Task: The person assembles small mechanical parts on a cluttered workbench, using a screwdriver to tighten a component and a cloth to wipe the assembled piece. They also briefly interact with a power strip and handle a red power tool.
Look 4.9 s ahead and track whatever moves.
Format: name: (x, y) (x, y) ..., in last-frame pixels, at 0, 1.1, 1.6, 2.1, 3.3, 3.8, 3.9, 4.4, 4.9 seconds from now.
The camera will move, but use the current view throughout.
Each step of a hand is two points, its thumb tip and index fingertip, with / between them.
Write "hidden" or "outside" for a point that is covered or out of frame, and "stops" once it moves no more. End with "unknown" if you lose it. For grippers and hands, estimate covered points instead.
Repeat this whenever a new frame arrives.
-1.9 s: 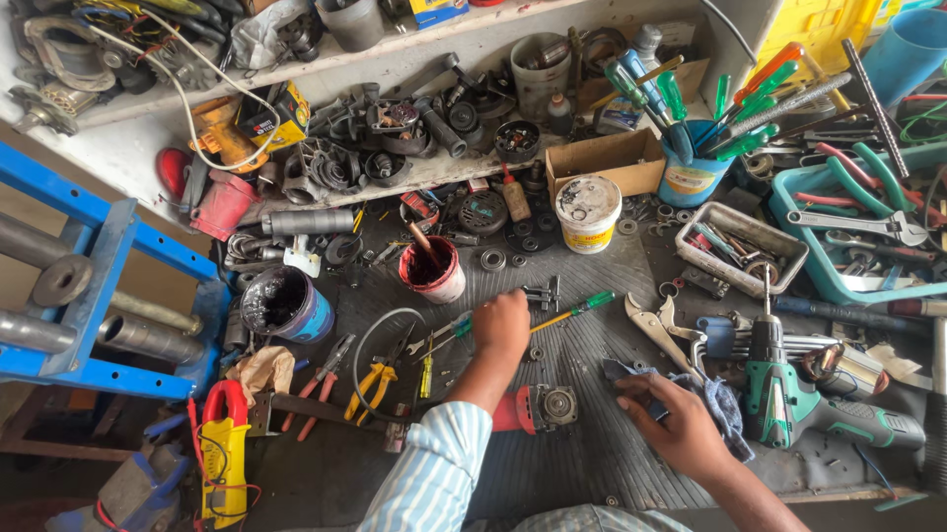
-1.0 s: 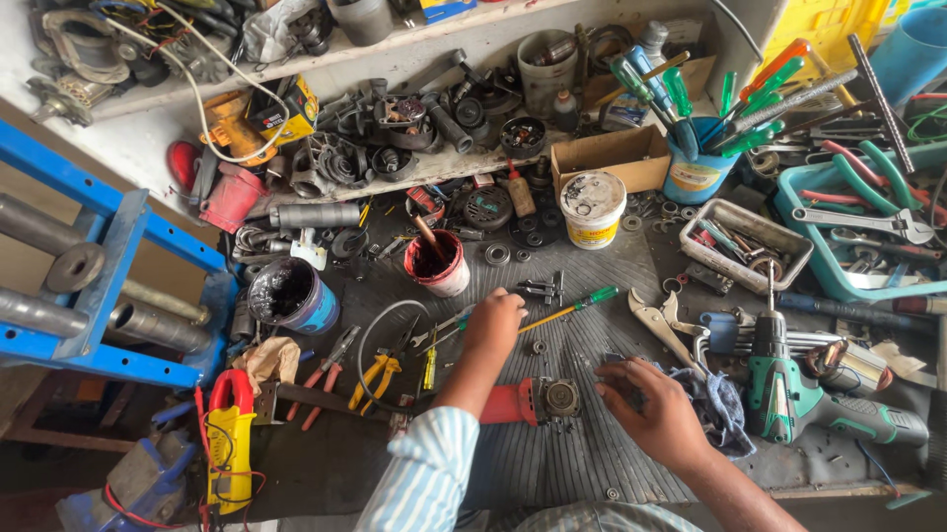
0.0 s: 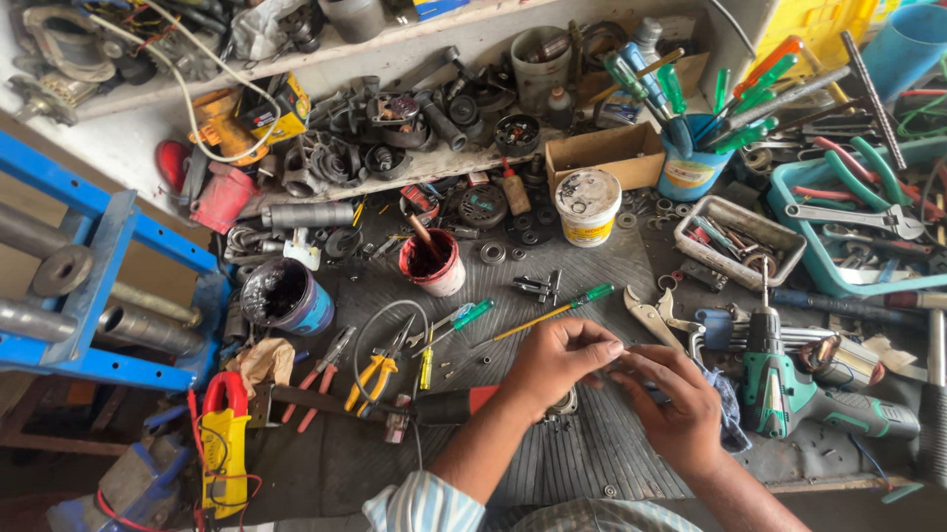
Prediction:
blue cloth rag: (727, 411) (727, 411) (727, 411) (727, 411) (727, 411) (727, 411) (727, 411) (623, 371) (657, 439)
left hand: (613, 345)/(617, 346) (531, 378)/(528, 369) (537, 383)/(531, 382) (536, 384)/(530, 378) (527, 387)/(531, 375) (530, 386)/(531, 374) (530, 385)/(531, 374) (524, 376)/(521, 359) (577, 461)/(571, 437)
right hand: (623, 380)/(626, 356) (585, 413)/(580, 412) (576, 411)/(574, 407) (571, 409)/(573, 398) (573, 411)/(571, 396) (571, 411)/(571, 400) (571, 411)/(572, 400) (624, 394)/(632, 372) (661, 415)/(660, 382)

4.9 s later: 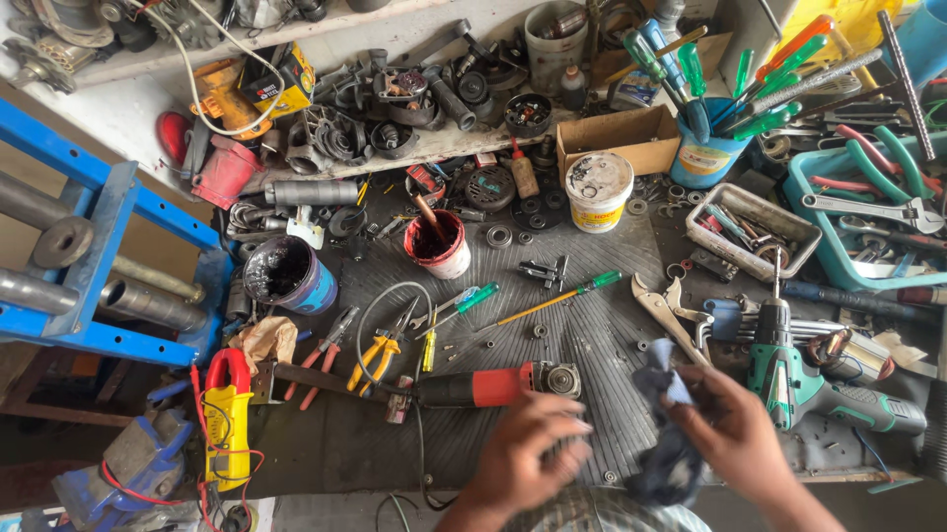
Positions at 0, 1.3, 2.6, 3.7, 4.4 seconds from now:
blue cloth rag: (666, 429) (744, 274) stops
short green-handled screwdriver: (468, 303) (468, 303) (479, 288) (508, 377) (512, 373)
red and black angle grinder: (497, 387) (497, 387) (497, 387) (527, 389) (529, 386)
left hand: (587, 450)/(582, 425) (318, 409)/(313, 400) (468, 304)/(460, 279) (521, 383)/(492, 348) (522, 378)/(498, 341)
right hand: (671, 405)/(671, 372) (625, 375)/(637, 353) (545, 408)/(550, 351) (554, 399)/(558, 352) (555, 397)/(558, 348)

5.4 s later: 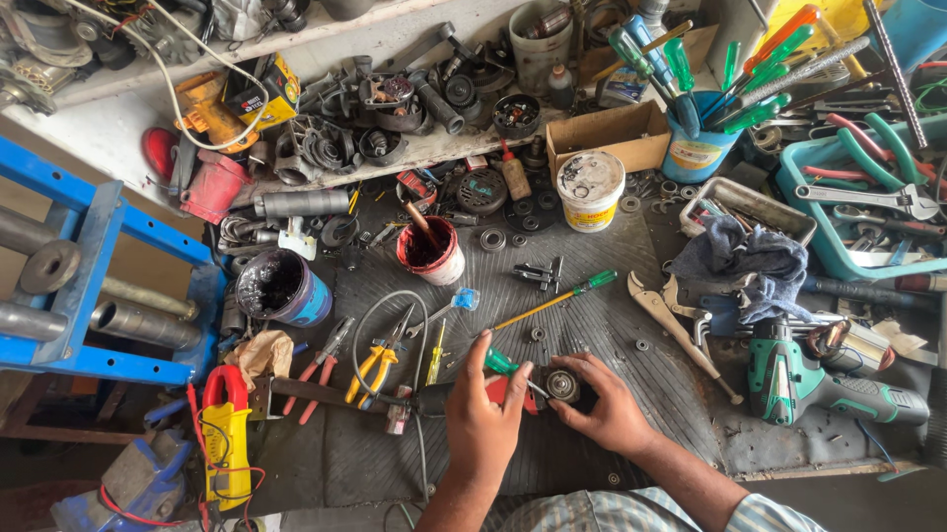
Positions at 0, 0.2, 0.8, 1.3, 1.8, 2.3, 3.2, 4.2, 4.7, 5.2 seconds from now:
short green-handled screwdriver: (507, 369) (510, 376) (549, 404) (537, 399) (515, 390) (527, 391) (548, 393) (561, 331) (567, 332) (572, 333)
red and black angle grinder: (506, 395) (496, 394) (460, 407) stops
left hand: (528, 369)/(487, 334) (526, 366)/(506, 345) (548, 404)/(562, 384) (545, 412)/(556, 377) (568, 419)/(563, 376) (576, 419)/(567, 390) (553, 394)/(561, 372) (568, 367)/(568, 351) (572, 364)/(572, 355) (576, 368)/(576, 358)
right hand: (555, 408)/(556, 360) (554, 409)/(555, 360) (563, 413)/(542, 392) (541, 416)/(530, 399) (545, 416)/(539, 384) (546, 417)/(540, 389) (548, 419)/(538, 393) (564, 358)/(563, 331) (569, 357)/(566, 327) (573, 358)/(574, 333)

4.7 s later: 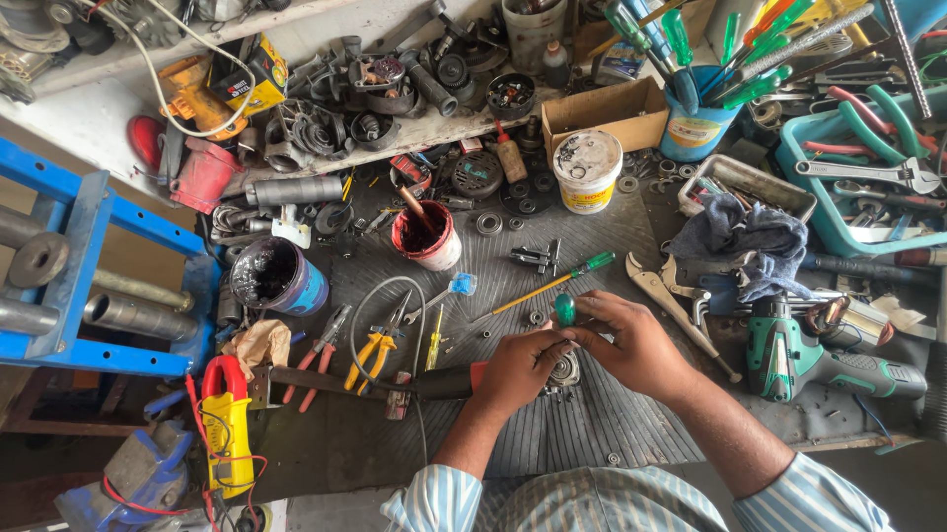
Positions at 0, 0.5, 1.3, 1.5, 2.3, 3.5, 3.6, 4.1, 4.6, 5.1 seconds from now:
short green-handled screwdriver: (565, 313) (570, 315) (592, 331) (589, 330) (558, 341) (551, 328) (552, 328) (568, 334) (584, 340) (567, 366)
left hand: (570, 346)/(570, 337) (575, 349)/(575, 339) (544, 344)/(547, 328) (517, 483)/(526, 464) (593, 335)/(593, 302) (550, 324)/(574, 297) (551, 338)/(562, 311) (586, 347)/(585, 317) (577, 340)/(598, 321) (587, 401)/(592, 362)
right hand: (568, 338)/(564, 308) (571, 339)/(572, 314) (570, 360)/(577, 333) (569, 362)/(576, 333) (567, 357)/(565, 327) (561, 347)/(560, 319) (559, 347)/(555, 324) (567, 350)/(575, 334) (569, 351)/(580, 325) (576, 374)/(577, 341)

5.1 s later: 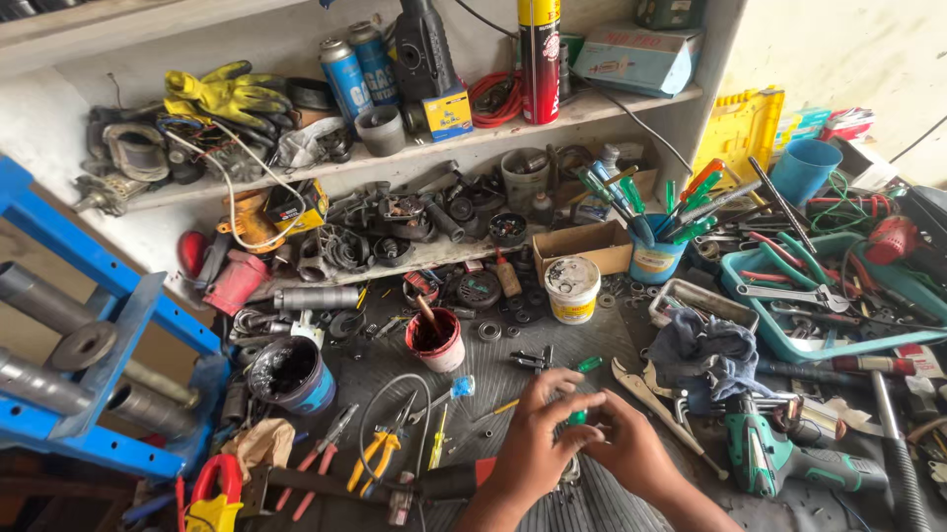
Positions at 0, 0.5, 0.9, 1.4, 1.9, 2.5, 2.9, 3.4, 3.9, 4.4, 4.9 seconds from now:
short green-handled screwdriver: (576, 420) (579, 415) (582, 411) (579, 416) (586, 413) (556, 401) (545, 406) (545, 411) (549, 426) stops
left hand: (596, 434)/(598, 397) (598, 427)/(605, 396) (589, 415)/(600, 384) (604, 427)/(600, 394) (603, 417)/(611, 386) (559, 449)/(558, 438) (544, 446)/(544, 435) (548, 449)/(544, 434) (526, 440)/(505, 398) (570, 440)/(562, 399) (578, 437)/(569, 401)
right hand: (581, 438)/(580, 410) (579, 454)/(575, 418) (580, 445)/(570, 410) (581, 438)/(579, 414) (577, 433)/(575, 407) (554, 427)/(557, 399) (544, 428)/(547, 400) (544, 436)/(542, 401) (538, 452)/(551, 425) (548, 441)/(543, 427) (555, 448)/(549, 411)

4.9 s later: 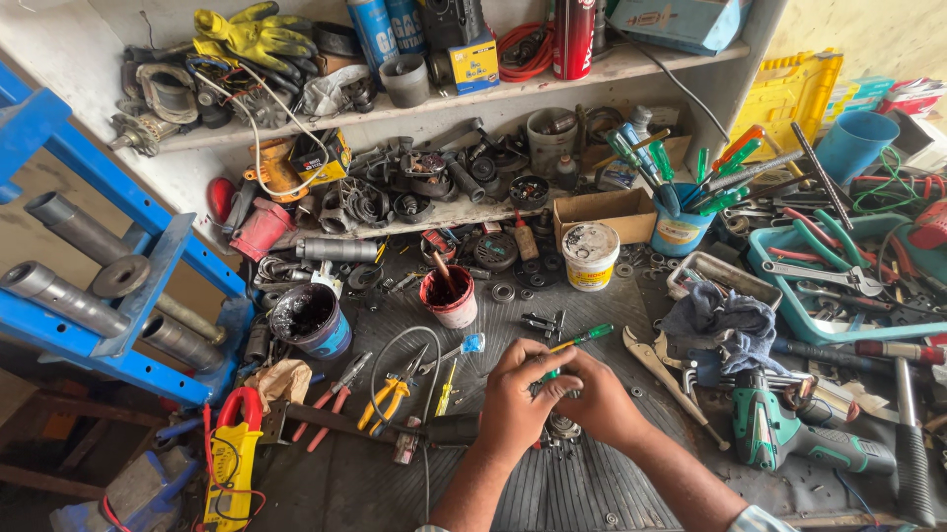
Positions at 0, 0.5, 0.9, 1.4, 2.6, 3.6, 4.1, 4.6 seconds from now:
short green-handled screwdriver: (552, 375) (549, 371) (549, 359) (553, 359) (555, 366) (555, 357) (550, 360) (575, 381)
left hand: (576, 384)/(570, 350) (552, 365)/(565, 344) (554, 365)/(563, 339) (557, 365)/(562, 336) (571, 375)/(562, 345) (561, 360)/(568, 337) (562, 363)/(567, 337) (571, 412)/(561, 380)
right hand: (554, 397)/(552, 362) (548, 393)/(540, 364) (546, 390)/(546, 369) (547, 399)/(542, 366) (554, 390)/(555, 362) (552, 392)/(543, 364) (550, 392)/(545, 366) (571, 400)/(564, 381)

